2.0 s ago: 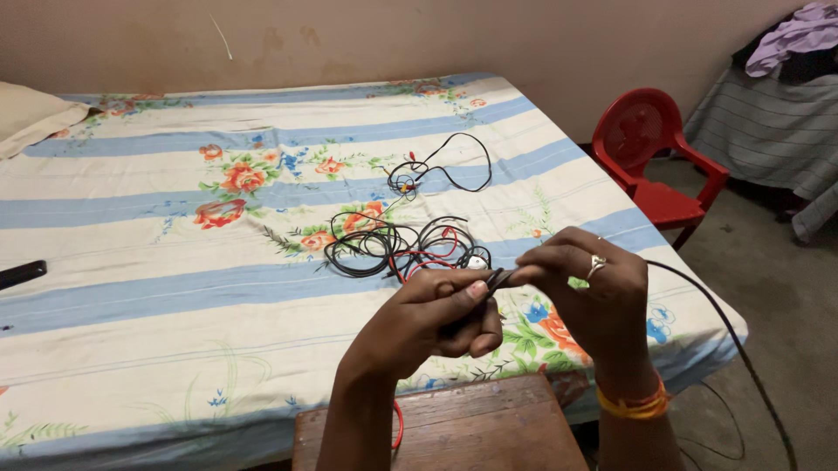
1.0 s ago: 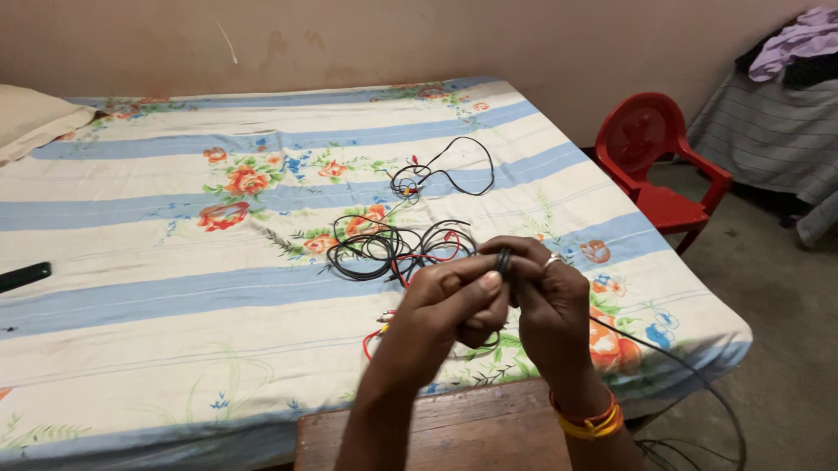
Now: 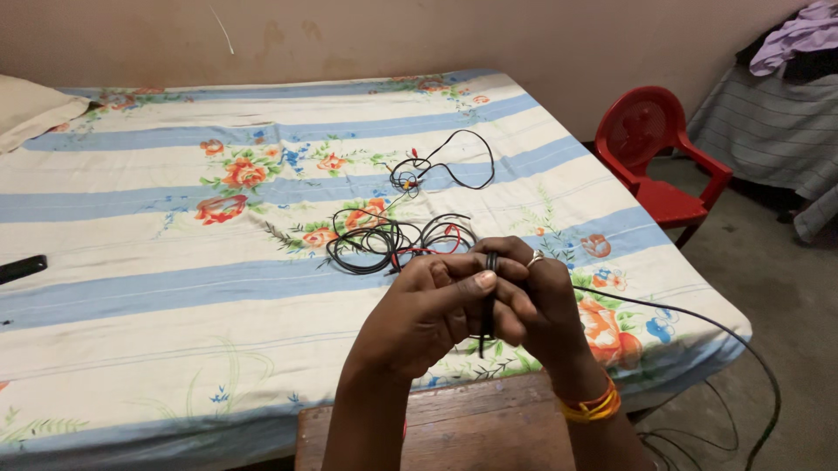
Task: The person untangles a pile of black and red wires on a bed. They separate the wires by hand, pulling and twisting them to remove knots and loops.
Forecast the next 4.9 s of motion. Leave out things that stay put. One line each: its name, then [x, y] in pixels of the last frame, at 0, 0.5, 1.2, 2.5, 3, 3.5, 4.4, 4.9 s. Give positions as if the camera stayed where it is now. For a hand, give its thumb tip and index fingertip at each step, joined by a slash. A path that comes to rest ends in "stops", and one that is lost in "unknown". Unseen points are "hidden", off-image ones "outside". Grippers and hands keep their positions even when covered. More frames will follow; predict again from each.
long black cable: [490, 285] [497, 271] [470, 250] [499, 257] [510, 276] [442, 241] [434, 255] [491, 285]
left hand: [486, 271]/[516, 276] [488, 260]/[500, 288] [441, 227]/[482, 215] [479, 256]/[514, 273] [486, 271]/[543, 283] [409, 220]/[450, 193] [443, 233]/[441, 191] [493, 282]/[520, 289]
right hand: [497, 288]/[479, 264] [501, 264]/[484, 248] [489, 252]/[487, 241] [488, 273]/[477, 265] [481, 280]/[469, 266] [470, 277]/[465, 268] [486, 333]/[505, 330] [517, 277]/[528, 266]

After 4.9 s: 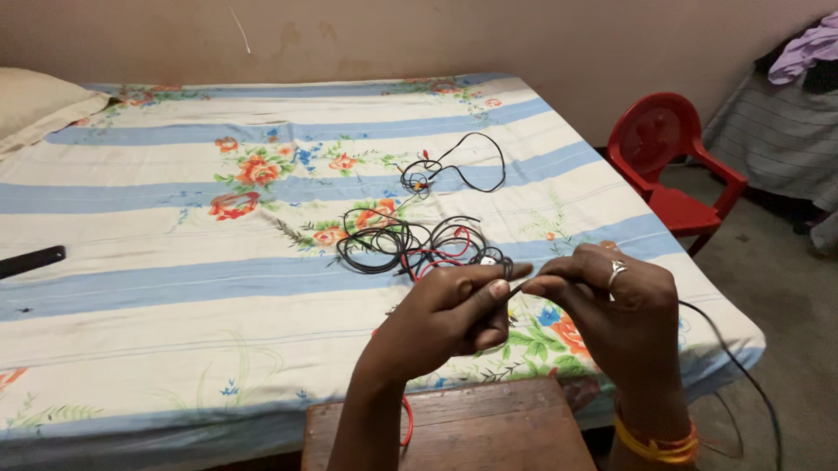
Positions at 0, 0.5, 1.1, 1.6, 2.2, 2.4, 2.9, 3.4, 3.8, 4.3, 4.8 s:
long black cable: [501, 288] [501, 276] [480, 255] [488, 263] [490, 264] [500, 262] [502, 256] [503, 269] [507, 280] [511, 298] [504, 293]
left hand: [504, 284]/[531, 292] [486, 267]/[493, 303] [456, 236]/[492, 272] [471, 237]/[490, 279] [469, 237]/[490, 288] [486, 241]/[490, 288] [485, 247]/[503, 275] [495, 263]/[505, 299] [494, 273]/[502, 308] [504, 267]/[486, 306] [474, 251]/[493, 287]
right hand: [528, 280]/[540, 269] [524, 255]/[510, 231] [538, 249]/[507, 220] [524, 256]/[506, 242] [520, 254]/[499, 242] [530, 244]/[504, 229] [512, 252]/[506, 237] [518, 252]/[513, 295] [521, 246]/[524, 291] [515, 246]/[506, 290] [506, 267]/[493, 251]

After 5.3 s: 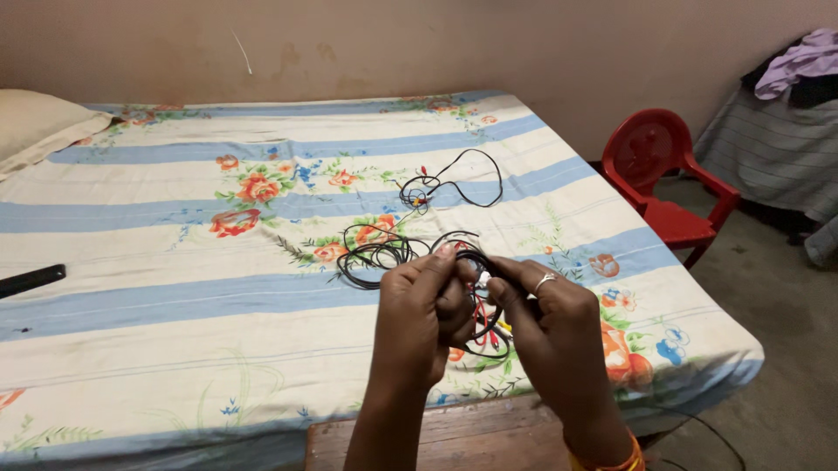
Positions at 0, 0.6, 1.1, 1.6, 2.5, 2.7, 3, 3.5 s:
long black cable: [481, 285] [452, 265] [438, 262] [441, 257] [446, 247] [455, 245] [491, 255] [522, 300]
left hand: [446, 246]/[471, 276] [424, 239]/[467, 228] [414, 237]/[445, 215] [426, 241]/[447, 211] [457, 250]/[455, 210] [476, 250]/[466, 206] [508, 273]/[506, 228] [524, 308]/[549, 325]
right hand: [494, 279]/[487, 257] [490, 284]/[484, 249] [509, 286]/[507, 264] [508, 285]/[511, 294] [499, 310]/[508, 345] [501, 330]/[504, 353] [544, 319]/[535, 314] [563, 270]/[562, 259]

